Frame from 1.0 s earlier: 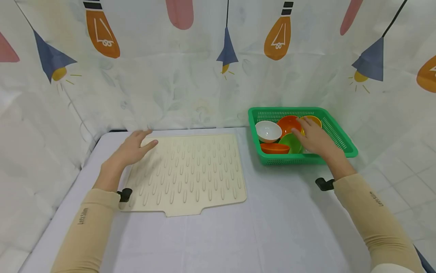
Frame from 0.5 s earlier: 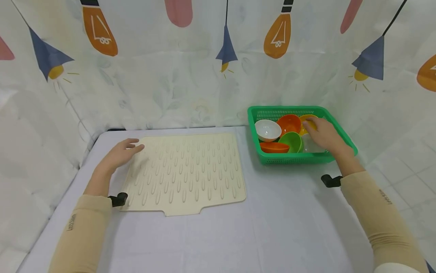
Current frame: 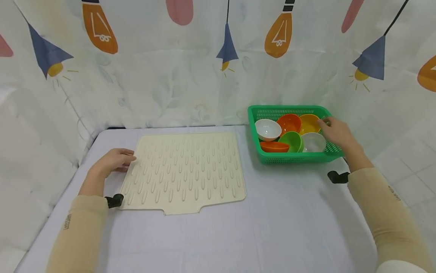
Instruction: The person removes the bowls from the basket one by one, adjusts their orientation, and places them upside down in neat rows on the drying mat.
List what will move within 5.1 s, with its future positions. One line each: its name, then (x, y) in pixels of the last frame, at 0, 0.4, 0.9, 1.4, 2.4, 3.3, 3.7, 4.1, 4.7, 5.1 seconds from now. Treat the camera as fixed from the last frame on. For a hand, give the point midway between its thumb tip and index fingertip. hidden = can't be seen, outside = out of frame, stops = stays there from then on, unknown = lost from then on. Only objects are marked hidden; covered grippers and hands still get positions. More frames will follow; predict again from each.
white bowl: (313, 143) (313, 143) (313, 143) (313, 143) (319, 136) (292, 114) (266, 119) (247, 128) (230, 142) (222, 150)
right hand: (317, 120) (320, 123) (318, 135) (315, 138) (322, 127) (300, 107) (273, 113) (252, 121) (234, 134) (224, 142)

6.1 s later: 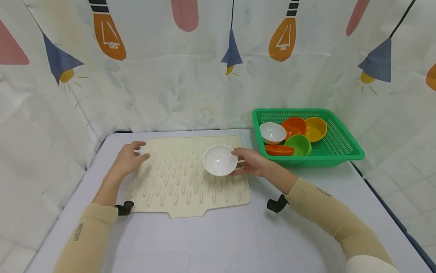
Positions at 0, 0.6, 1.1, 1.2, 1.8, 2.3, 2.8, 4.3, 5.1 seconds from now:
left hand: (139, 150) (186, 153) (197, 157) (197, 157) (198, 157) (198, 156) (198, 155) (203, 171) (209, 170)

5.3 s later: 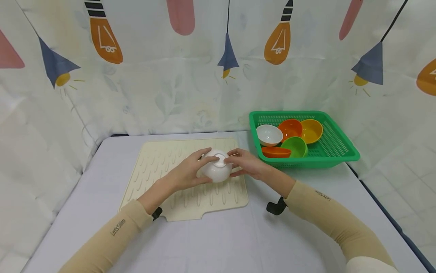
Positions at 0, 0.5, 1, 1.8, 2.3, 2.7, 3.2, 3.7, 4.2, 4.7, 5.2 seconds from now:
white bowl: (217, 166) (215, 165) (213, 163) (197, 162) (177, 155) (164, 154) (158, 154) stops
left hand: (207, 172) (205, 171) (203, 169) (186, 166) (165, 160) (152, 158) (149, 156) (147, 155) (141, 153) (127, 162) (125, 169)
right hand: (218, 158) (217, 163) (213, 164) (195, 164) (173, 157) (159, 156) (156, 153) (164, 152) (176, 166) (193, 166) (211, 153)

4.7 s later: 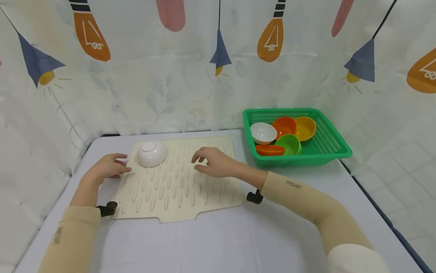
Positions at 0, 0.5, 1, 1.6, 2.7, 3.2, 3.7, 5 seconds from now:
yellow bowl: (305, 128) (305, 128) (305, 128) (305, 128) (305, 128) (301, 128) (301, 129) (307, 117)
right hand: (186, 166) (204, 153) (232, 130) (279, 104) (306, 115) (305, 127) (305, 128) (319, 113)

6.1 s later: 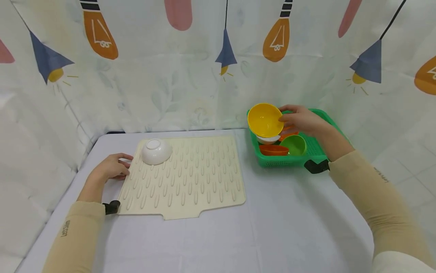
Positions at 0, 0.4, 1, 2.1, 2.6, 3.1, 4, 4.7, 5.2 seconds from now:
yellow bowl: (266, 121) (252, 130) (237, 140) (219, 157) (214, 158) stops
left hand: (120, 168) (120, 167) (120, 167) (165, 145) (190, 153) (192, 155) (191, 155) (193, 160) (196, 166)
right hand: (272, 116) (257, 123) (240, 134) (223, 150) (220, 152) (219, 155) (218, 151) stops

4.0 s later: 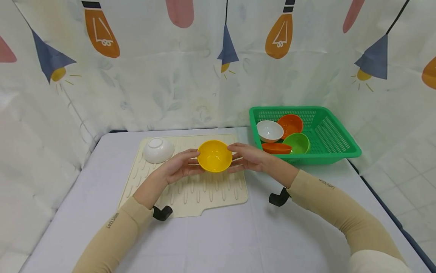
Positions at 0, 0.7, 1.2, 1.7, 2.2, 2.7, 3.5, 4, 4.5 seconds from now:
left hand: (193, 153) (195, 159) (197, 164) (200, 171) (204, 174) (207, 170) (205, 164) (203, 164) (199, 161)
right hand: (220, 149) (220, 149) (220, 149) (216, 153) (217, 156) (219, 156) (217, 157) (215, 156) (210, 157)

